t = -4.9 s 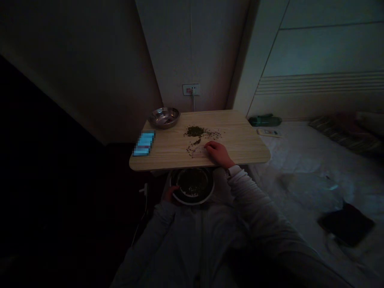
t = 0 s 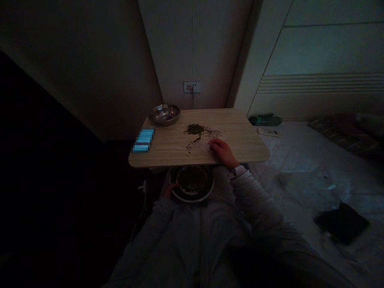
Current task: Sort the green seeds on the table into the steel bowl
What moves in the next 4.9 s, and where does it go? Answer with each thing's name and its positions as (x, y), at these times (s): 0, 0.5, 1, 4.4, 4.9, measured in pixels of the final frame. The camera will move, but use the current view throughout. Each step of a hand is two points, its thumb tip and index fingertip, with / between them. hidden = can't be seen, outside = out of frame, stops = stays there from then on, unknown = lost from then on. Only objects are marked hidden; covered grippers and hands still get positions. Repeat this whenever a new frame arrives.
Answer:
clear plastic scraper: (205, 147) (198, 155) (201, 151) (195, 155) (202, 149)
right hand: (210, 146)/(206, 146) (204, 154)/(201, 153) (207, 151)/(205, 151) (203, 152)/(198, 151) (210, 147)/(206, 148)

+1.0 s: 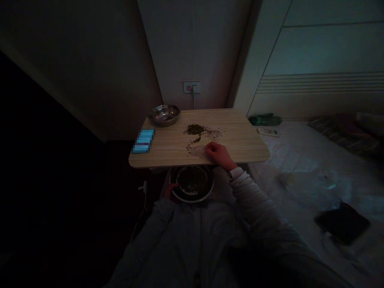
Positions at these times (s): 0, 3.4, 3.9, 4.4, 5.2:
clear plastic scraper: (200, 151) (195, 155) (202, 149) (192, 156) (213, 138)
right hand: (207, 151)/(204, 151) (203, 152)/(198, 151) (210, 147)/(206, 148) (198, 157)/(196, 157) (218, 137)/(217, 138)

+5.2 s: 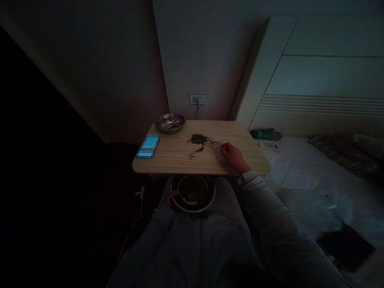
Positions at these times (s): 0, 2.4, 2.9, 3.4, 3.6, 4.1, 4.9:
clear plastic scraper: (217, 149) (194, 154) (203, 151) (199, 151) (198, 153) stops
right hand: (221, 148)/(220, 149) (200, 155)/(198, 155) (210, 148)/(207, 147) (207, 150)/(204, 150) (206, 151)/(203, 152) (205, 152)/(202, 153) (204, 154)/(201, 154)

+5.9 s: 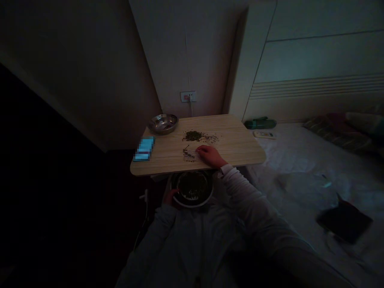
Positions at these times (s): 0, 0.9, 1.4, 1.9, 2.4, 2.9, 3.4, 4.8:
clear plastic scraper: (191, 151) (191, 154) (192, 151) (190, 160) (189, 163) (190, 155) (191, 148) (195, 143)
small batch of green seeds: (188, 154) (188, 154) (188, 154) (188, 153) (188, 153) (188, 152) (189, 151) (189, 145)
right hand: (198, 151)/(195, 152) (197, 151)/(195, 153) (197, 151)/(195, 152) (196, 155)/(194, 156) (196, 159)/(194, 160) (197, 152)/(195, 153) (197, 147)/(196, 147) (200, 141)/(200, 142)

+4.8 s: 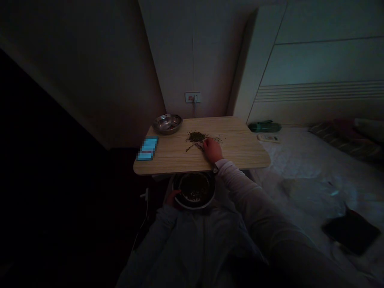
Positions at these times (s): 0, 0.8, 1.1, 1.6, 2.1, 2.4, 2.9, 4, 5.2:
clear plastic scraper: (199, 144) (189, 144) (187, 146) (187, 151) (189, 149) (188, 154) (185, 155) (185, 156) (187, 158)
small batch of green seeds: (193, 146) (189, 149) (187, 152) (187, 157) stops
right hand: (204, 142)/(204, 144) (195, 140)/(194, 142) (193, 143)/(192, 143) (192, 147)/(191, 147) (196, 147)/(193, 148) (194, 152)/(192, 153) (191, 153)/(189, 153) (191, 153)/(189, 154) (194, 154)/(192, 156)

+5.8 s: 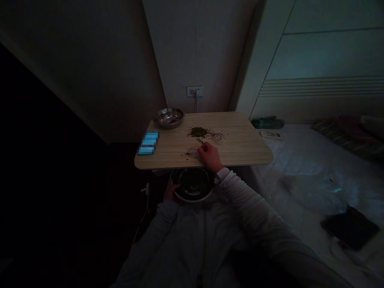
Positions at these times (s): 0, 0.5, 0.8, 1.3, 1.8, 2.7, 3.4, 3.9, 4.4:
clear plastic scraper: (193, 152) (192, 151) (191, 151) (190, 152) (189, 152) (186, 152) (184, 158) (184, 159) (189, 150)
small batch of green seeds: (187, 154) (187, 155) (187, 155) (187, 155) (187, 155) (186, 157) (184, 166) hidden hidden
right hand: (200, 148)/(199, 151) (199, 148)/(199, 151) (198, 149)/(198, 151) (198, 149)/(197, 151) (197, 149)/(196, 151) (193, 150)/(191, 151) (190, 153)/(189, 155) (192, 152)/(190, 155) (195, 151)/(194, 150)

